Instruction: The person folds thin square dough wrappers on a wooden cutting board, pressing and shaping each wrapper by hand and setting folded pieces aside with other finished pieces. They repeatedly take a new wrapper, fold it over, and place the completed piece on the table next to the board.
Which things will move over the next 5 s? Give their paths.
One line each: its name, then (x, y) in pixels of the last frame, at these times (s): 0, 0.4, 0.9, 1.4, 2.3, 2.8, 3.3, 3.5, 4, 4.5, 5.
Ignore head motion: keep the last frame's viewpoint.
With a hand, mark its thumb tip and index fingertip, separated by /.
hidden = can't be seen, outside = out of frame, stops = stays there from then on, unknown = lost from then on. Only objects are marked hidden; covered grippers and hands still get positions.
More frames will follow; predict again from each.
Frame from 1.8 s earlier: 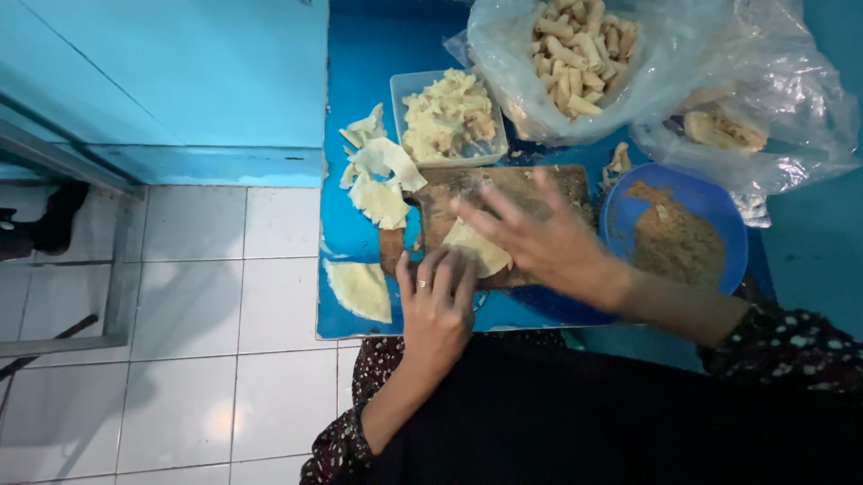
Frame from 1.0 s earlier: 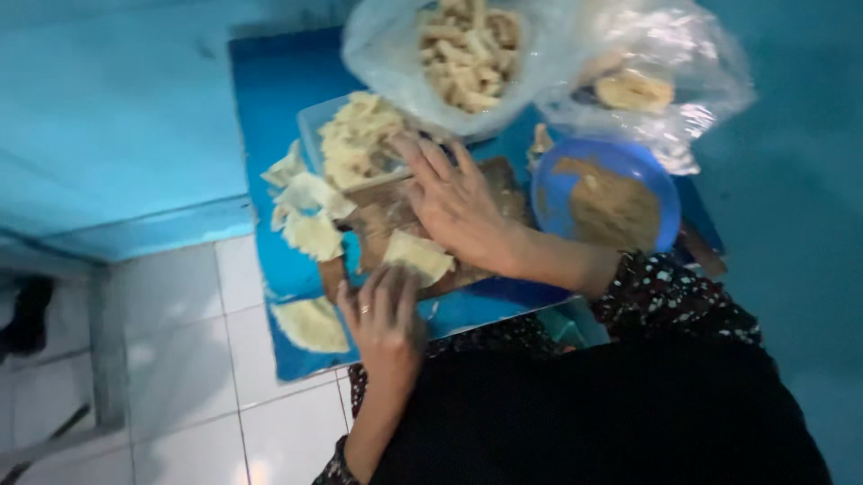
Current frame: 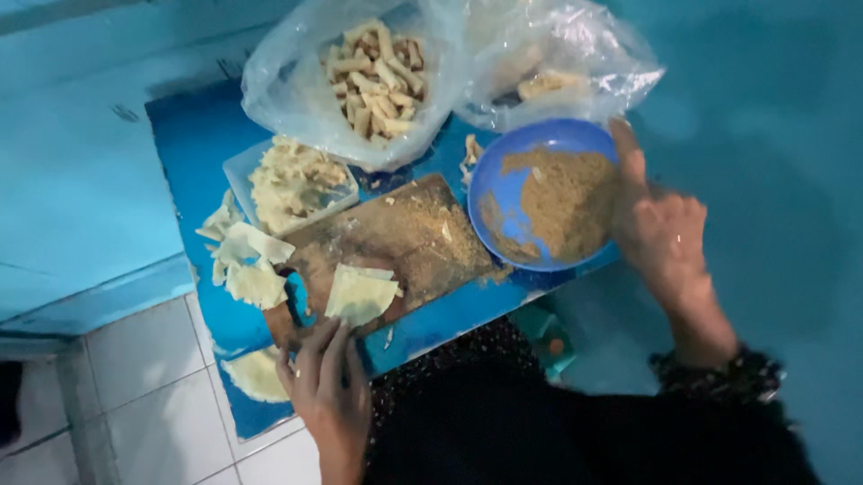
left hand: (350, 342)/(344, 323) (362, 344)/(357, 324) (349, 342)/(339, 326) (348, 342)/(334, 334) (365, 322)/(356, 322) (376, 310)/(363, 297) (377, 331)/(368, 310) (371, 310)/(362, 300) (371, 307)/(360, 298) (373, 310)/(362, 303) (368, 304)/(359, 297)
right hand: (633, 181)/(625, 126) (641, 172)/(618, 107) (592, 197)/(613, 130) (518, 230)/(507, 178) (407, 285)/(399, 231) (405, 288)/(396, 248) (393, 295)/(375, 281) (399, 305)/(379, 289) (394, 304)/(381, 294) (388, 294)/(383, 284) (378, 290)/(379, 278)

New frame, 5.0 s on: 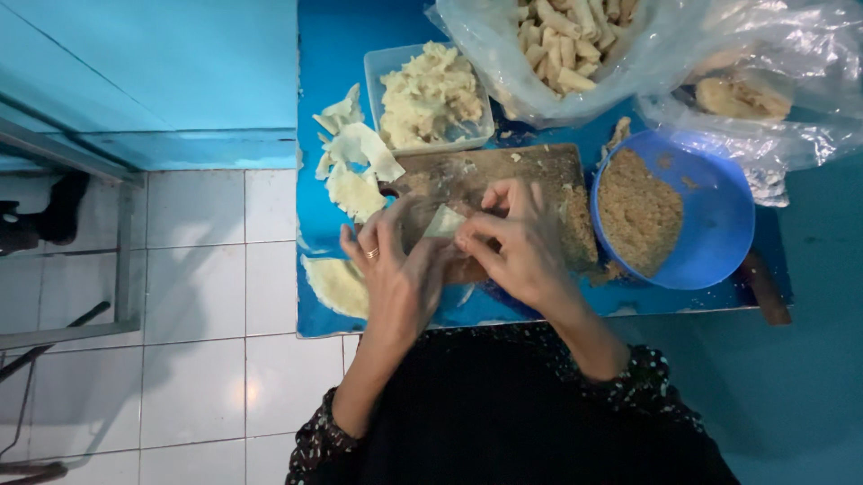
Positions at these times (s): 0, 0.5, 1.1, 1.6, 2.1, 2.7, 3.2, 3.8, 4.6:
thin pale dough wrapper: (449, 229) (449, 230) (441, 211) (487, 121) hidden hidden hidden hidden hidden
left hand: (445, 252)/(440, 242) (438, 255)/(442, 243) (435, 247)/(426, 212) (439, 243)/(433, 225) (418, 245)/(410, 236) (420, 254)/(403, 239) (430, 249)/(422, 244) (442, 244)/(440, 229) (442, 254)/(436, 240)
right hand: (460, 242)/(465, 231) (463, 244)/(461, 229) (441, 194)/(453, 178) (490, 144)/(493, 112) (632, 193)/(628, 155) (583, 212)/(600, 174) (469, 239)/(473, 210) (479, 236)/(478, 224) (467, 251)/(465, 236)

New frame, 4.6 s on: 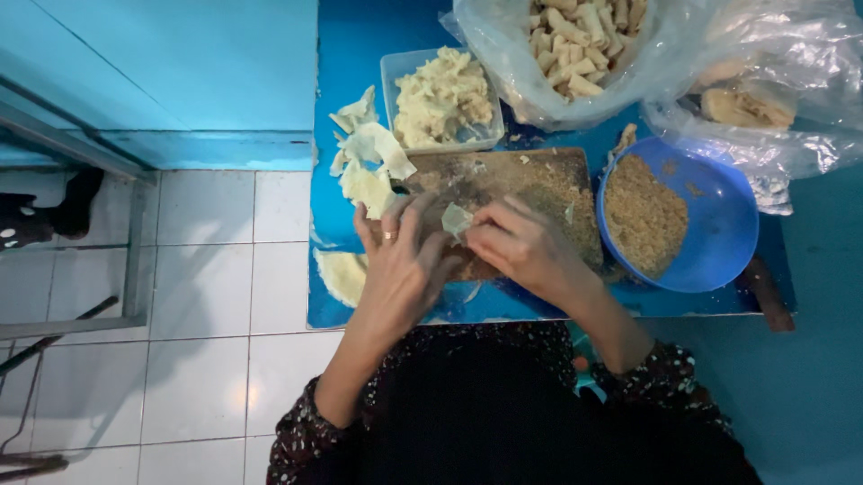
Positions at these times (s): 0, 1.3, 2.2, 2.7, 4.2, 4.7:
thin pale dough wrapper: (341, 275) (341, 275) (341, 275) (363, 274) (443, 247) (381, 256)
thin pale dough wrapper: hidden hidden hidden hidden (457, 255) (492, 209)
left hand: (449, 253)/(444, 239) (449, 246)/(450, 234) (348, 280)/(330, 251) (356, 271)/(343, 260) (449, 252)/(447, 258) (374, 261)/(373, 257)
right hand: (473, 251)/(472, 236) (472, 234)/(473, 215) (453, 221)/(454, 195) (547, 110)/(564, 43) (475, 247)/(474, 227) (498, 212)/(493, 200)

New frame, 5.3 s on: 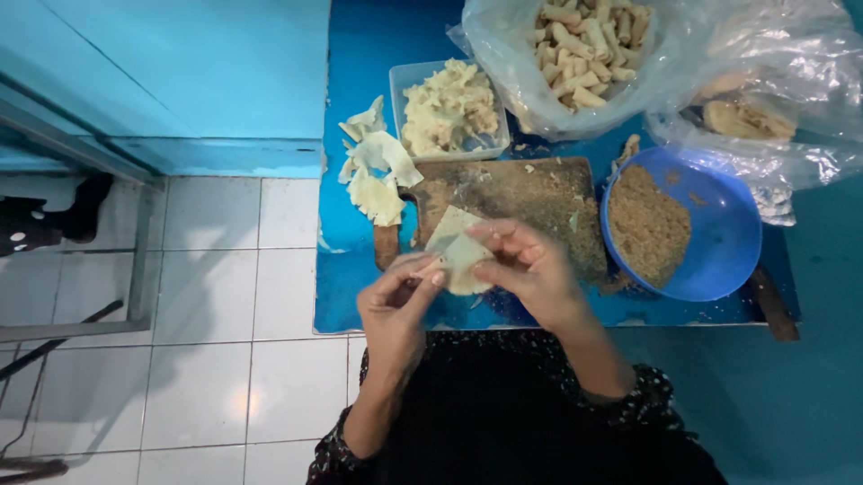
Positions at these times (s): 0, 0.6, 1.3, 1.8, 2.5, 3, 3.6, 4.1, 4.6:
thin pale dough wrapper: (462, 264) (462, 244) stops
left hand: (440, 277)/(438, 265) (449, 272)/(449, 249) (454, 283)/(457, 249) (456, 284)/(463, 248) (461, 285)/(466, 252) (462, 284)/(467, 250) (461, 287)/(466, 250) (460, 285)/(464, 251) (431, 280)/(446, 246)
right hand: (476, 270)/(471, 230) (482, 240)/(478, 207) (457, 150)/(434, 131) (458, 149)/(457, 146) (486, 255)/(461, 203) (489, 253)/(452, 204) (476, 204)/(456, 179) (499, 210)/(445, 187) (497, 196)/(494, 169)

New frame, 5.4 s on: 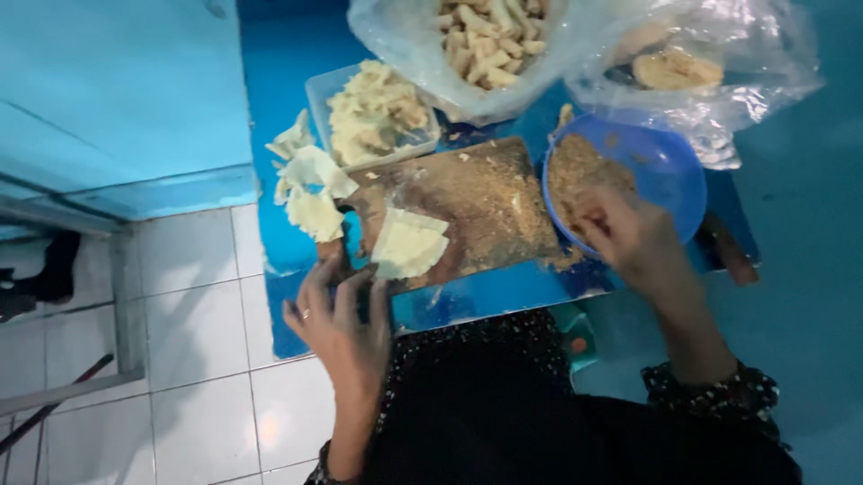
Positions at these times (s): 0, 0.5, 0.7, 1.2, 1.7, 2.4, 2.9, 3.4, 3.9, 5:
thin pale dough wrapper: (409, 247) (409, 247) (409, 247) (409, 247) (415, 241) (409, 237) (406, 235) stops
left hand: (382, 282)/(367, 276) (392, 275)/(383, 277) (393, 277)/(387, 276) (398, 275)/(392, 263) (409, 264)/(401, 253) (413, 273)/(410, 262) (412, 263)/(402, 257) (408, 256)/(400, 247) (407, 248)/(396, 245) (410, 261)/(405, 245)
right hand: (577, 223)/(580, 184) (593, 217)/(602, 189) (530, 216)/(538, 179) (459, 245)/(453, 224) (452, 244)/(458, 230) (442, 256)/(433, 240) (434, 250)/(429, 240) (435, 249)/(429, 238) (427, 235)/(415, 224) (437, 247)/(423, 234)

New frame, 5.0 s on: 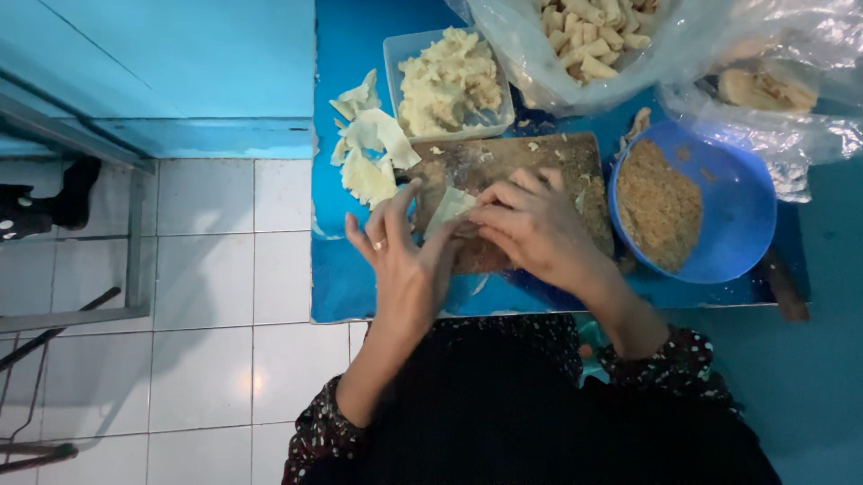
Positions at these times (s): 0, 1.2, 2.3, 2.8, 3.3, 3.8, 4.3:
thin pale dough wrapper: (474, 219) (474, 219) (499, 225) (566, 230) (485, 242) (467, 243) (456, 245)
left hand: (452, 244)/(451, 227) (451, 227)/(445, 221) (451, 207)/(445, 197) (467, 217)/(466, 201) (434, 260)/(433, 248) (448, 264)/(442, 247) (451, 262)/(450, 240)
right hand: (481, 234)/(470, 219) (466, 225)/(465, 204) (642, 52)/outside (631, 246)/(636, 221) (477, 248)/(480, 226) (495, 262)/(505, 242) (490, 263)/(499, 251)

